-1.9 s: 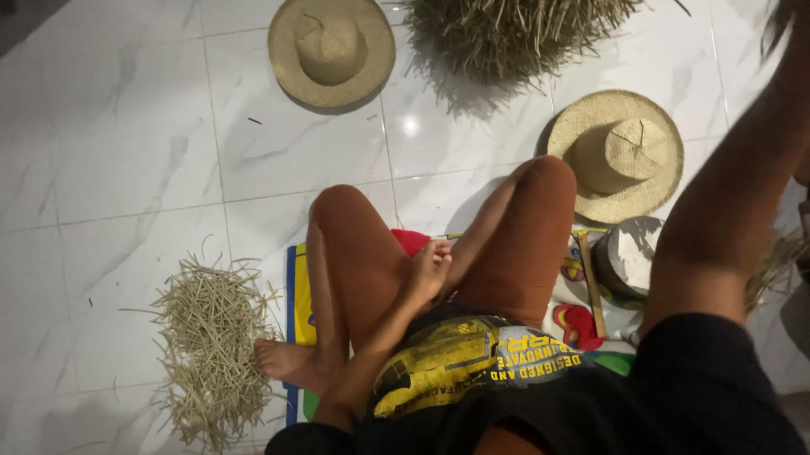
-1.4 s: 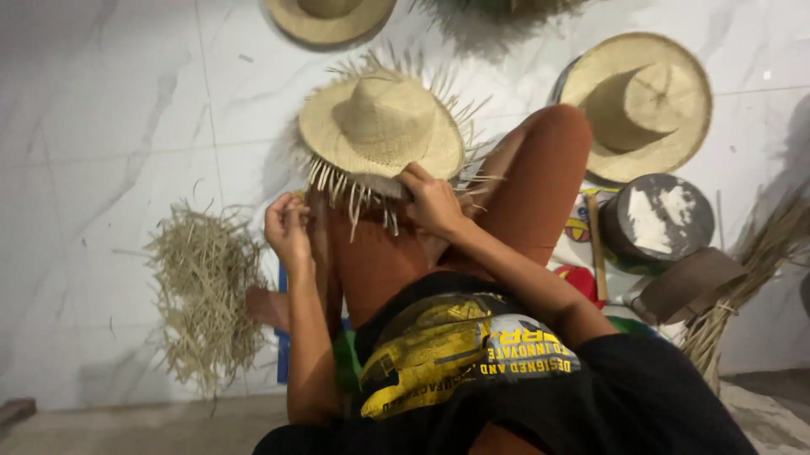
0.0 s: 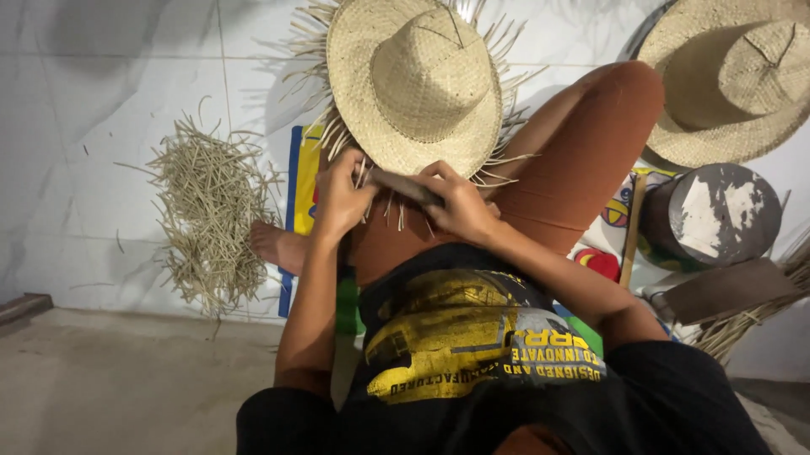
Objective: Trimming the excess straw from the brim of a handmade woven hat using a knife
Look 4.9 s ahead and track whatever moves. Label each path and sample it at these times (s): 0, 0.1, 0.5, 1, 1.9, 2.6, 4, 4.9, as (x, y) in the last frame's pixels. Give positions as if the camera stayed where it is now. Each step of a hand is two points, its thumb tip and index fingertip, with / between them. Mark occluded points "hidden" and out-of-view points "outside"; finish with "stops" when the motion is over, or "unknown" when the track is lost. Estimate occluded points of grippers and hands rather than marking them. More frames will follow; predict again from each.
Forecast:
woven straw hat with fringed brim: (415, 83) (409, 91) (406, 88) (416, 79) (400, 88) (402, 90) (405, 77) (394, 86)
dark-bladed knife: (411, 190) (419, 179) (411, 144) (427, 128) (396, 143) (388, 151) (407, 119) (376, 113)
left hand: (379, 184)/(366, 166) (383, 180)/(366, 164) (381, 160)/(360, 137) (404, 161)/(378, 121) (370, 147)/(364, 158) (371, 145)/(370, 147) (330, 149)/(308, 140) (365, 143)/(331, 106)
right hand: (427, 210)/(411, 185) (422, 200)/(416, 181) (413, 179)/(415, 162) (421, 170)/(422, 164) (412, 175)/(404, 133) (426, 186)/(396, 147) (412, 159)/(415, 133) (383, 153)/(382, 130)

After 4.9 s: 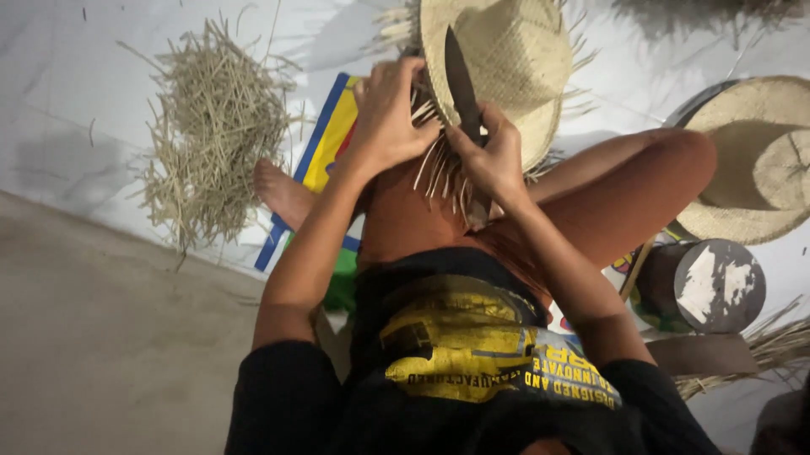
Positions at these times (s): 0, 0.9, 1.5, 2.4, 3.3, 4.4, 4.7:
dark-bladed knife: (464, 91) (452, 126) (450, 121) (491, 132) (465, 131) (479, 124) (455, 133)
left hand: (440, 117)/(424, 66) (426, 112)/(423, 116) (428, 111)/(433, 115) (473, 150)/(440, 114) (443, 130)/(452, 122) (435, 126)/(424, 118) (426, 126)/(429, 126)
right hand: (456, 134)/(462, 110) (470, 182)/(464, 132) (476, 179)/(463, 123) (513, 187)/(512, 133) (493, 183)/(478, 130) (491, 174)/(493, 126) (485, 189)/(470, 138)

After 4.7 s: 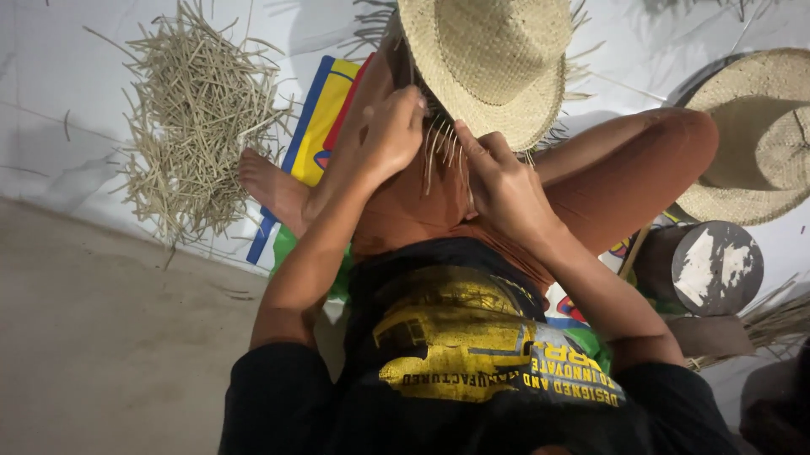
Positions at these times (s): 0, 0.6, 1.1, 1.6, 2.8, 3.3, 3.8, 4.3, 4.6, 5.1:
dark-bladed knife: (445, 116) (483, 110) (510, 105) (456, 110) (512, 104) (472, 110) (445, 115) (439, 114) (452, 115) (473, 117)
left hand: (415, 110)/(419, 110) (436, 121)/(446, 104) (425, 117)/(401, 97) (419, 110)/(408, 111) (275, 89)/(271, 79) (433, 120)/(414, 107) (421, 107)/(417, 111) (417, 116)/(420, 105) (417, 116)/(420, 106) (451, 141)/(416, 97)
right hand: (479, 175)/(462, 122) (459, 149)/(447, 103) (507, 144)/(515, 118) (480, 171)/(473, 115) (505, 146)/(514, 103) (478, 154)/(481, 113) (481, 176)/(467, 121) (467, 163)/(457, 112) (458, 154)/(451, 119) (487, 158)/(483, 122)

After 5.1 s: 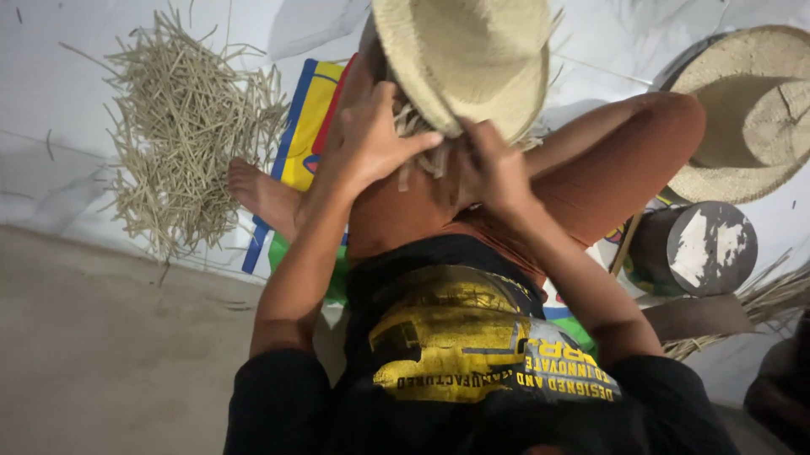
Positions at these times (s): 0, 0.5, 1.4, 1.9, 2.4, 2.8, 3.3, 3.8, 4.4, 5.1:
woven straw hat with fringed brim: (463, 56) (466, 65) (464, 61) (458, 60) (463, 53) (441, 58) (447, 57) (446, 59) (464, 49) (461, 61)
dark-bladed knife: (451, 111) (419, 125) (423, 119) (415, 112) (476, 90) (434, 97) (412, 114) (405, 106) (484, 100) (423, 115)
left hand: (431, 138)/(392, 95) (404, 127)/(393, 116) (401, 110)/(398, 118) (399, 110)/(400, 109) (246, 111)/(233, 93) (414, 132)/(380, 99) (390, 115)/(395, 116) (390, 114)/(393, 110) (278, 100)/(258, 82) (397, 109)/(397, 112)
right hand: (469, 152)/(461, 116) (443, 155)/(434, 132) (458, 174)/(434, 128) (448, 165)/(431, 111) (476, 138)/(480, 83) (442, 142)/(446, 99) (457, 170)/(432, 121) (442, 156)/(421, 105) (486, 141)/(488, 103) (460, 174)/(440, 122)

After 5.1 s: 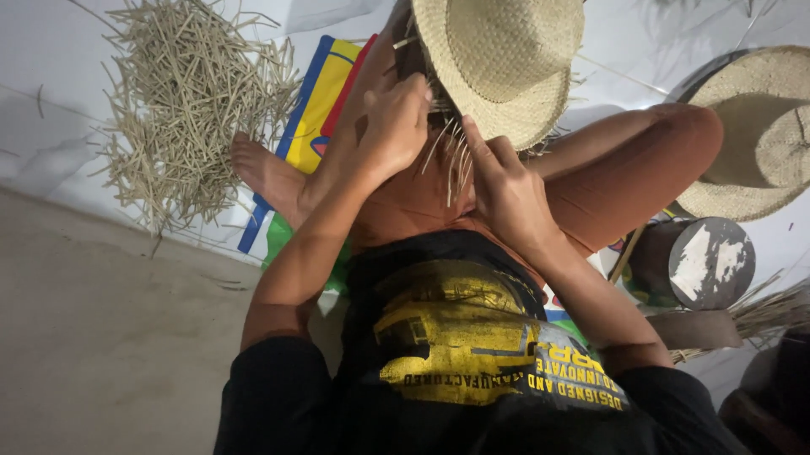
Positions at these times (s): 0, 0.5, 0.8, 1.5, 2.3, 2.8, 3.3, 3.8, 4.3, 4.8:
dark-bladed knife: (454, 109) (493, 93) (515, 84) (467, 98) (492, 100) (506, 102) (457, 107) (455, 101) (521, 95) (487, 108)
left hand: (424, 100)/(424, 103) (440, 115)/(451, 102) (282, 88)/(274, 76) (433, 102)/(421, 105) (454, 118)/(461, 106) (424, 105)/(397, 93) (427, 98)/(422, 101) (439, 107)/(446, 99) (244, 70)/(239, 51) (443, 103)/(424, 89)
right hand: (483, 173)/(472, 118) (471, 153)/(461, 112) (513, 134)/(523, 77) (487, 160)/(482, 105) (467, 144)/(460, 90) (501, 141)/(511, 103) (484, 172)/(474, 116) (481, 157)/(471, 102) (505, 138)/(528, 85) (487, 149)/(496, 106)

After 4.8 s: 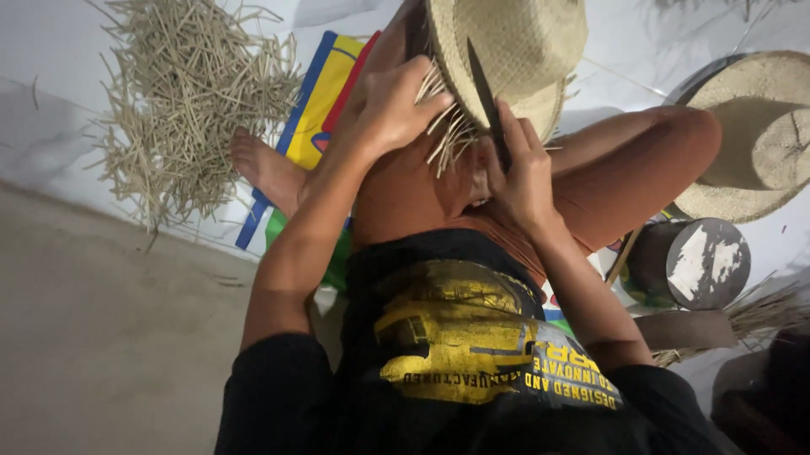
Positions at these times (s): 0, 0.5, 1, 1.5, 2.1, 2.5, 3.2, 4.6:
woven straw hat with fringed brim: (506, 58) (505, 59) (512, 59) (512, 57) (513, 56) (530, 36) (518, 41) (534, 42)
dark-bladed knife: (489, 104) (481, 100) (471, 84) (460, 80) (457, 74) (529, 76) (478, 93) (511, 86)
left hand: (444, 99)/(425, 84) (437, 79)/(420, 42) (439, 74)/(426, 47) (434, 71)/(425, 67) (434, 75)/(439, 69) (305, 67)/(278, 38) (448, 91)/(451, 87) (457, 94)/(440, 57)
right hand: (488, 145)/(498, 102) (500, 152)/(496, 102) (492, 146)/(485, 89) (484, 139)/(477, 84) (484, 129)/(474, 72) (529, 123)/(539, 73) (511, 160)/(497, 104) (510, 131)/(516, 101)

